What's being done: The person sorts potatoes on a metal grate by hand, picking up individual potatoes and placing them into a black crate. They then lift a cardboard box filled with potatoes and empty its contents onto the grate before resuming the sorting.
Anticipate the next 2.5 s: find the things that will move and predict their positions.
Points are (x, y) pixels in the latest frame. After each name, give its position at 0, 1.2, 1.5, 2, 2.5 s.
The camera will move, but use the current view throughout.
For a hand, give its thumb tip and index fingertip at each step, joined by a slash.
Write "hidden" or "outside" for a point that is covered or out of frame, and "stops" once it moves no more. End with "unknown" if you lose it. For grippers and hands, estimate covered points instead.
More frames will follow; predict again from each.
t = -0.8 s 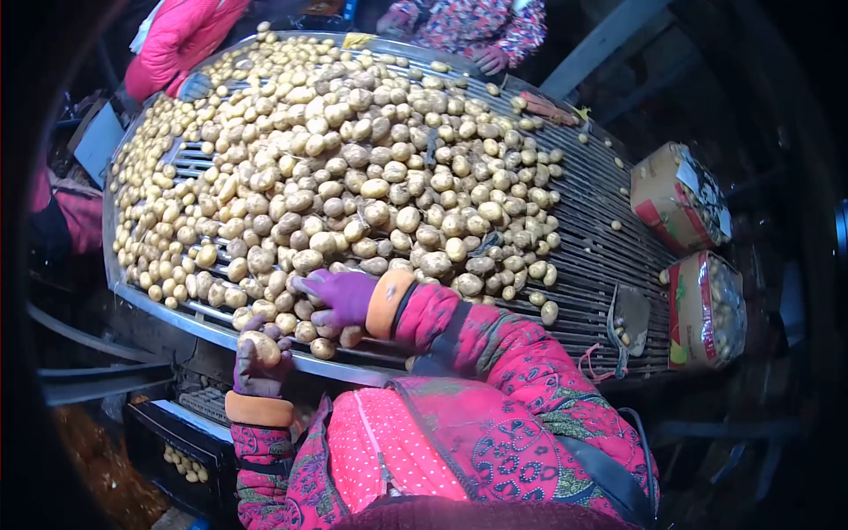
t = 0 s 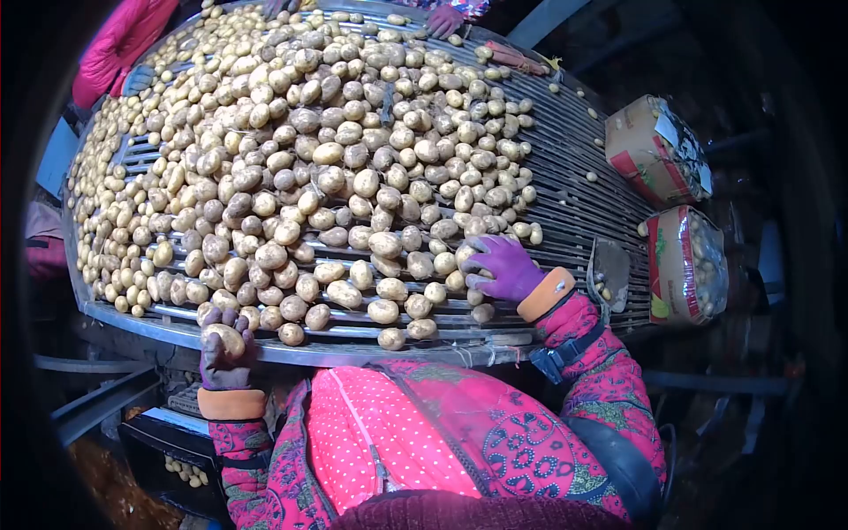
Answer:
large yellow potato: (223, 341) outside hidden hidden hidden
left hand: (210, 337)/(213, 305) (292, 527)/(281, 521) (222, 471)/(210, 470) (286, 238)/(293, 197) (244, 204)/(257, 175)
right hand: (471, 279)/(466, 257) (335, 230)/(313, 193) (301, 273)/(282, 226) (375, 241)/(364, 198) (363, 229)/(349, 186)

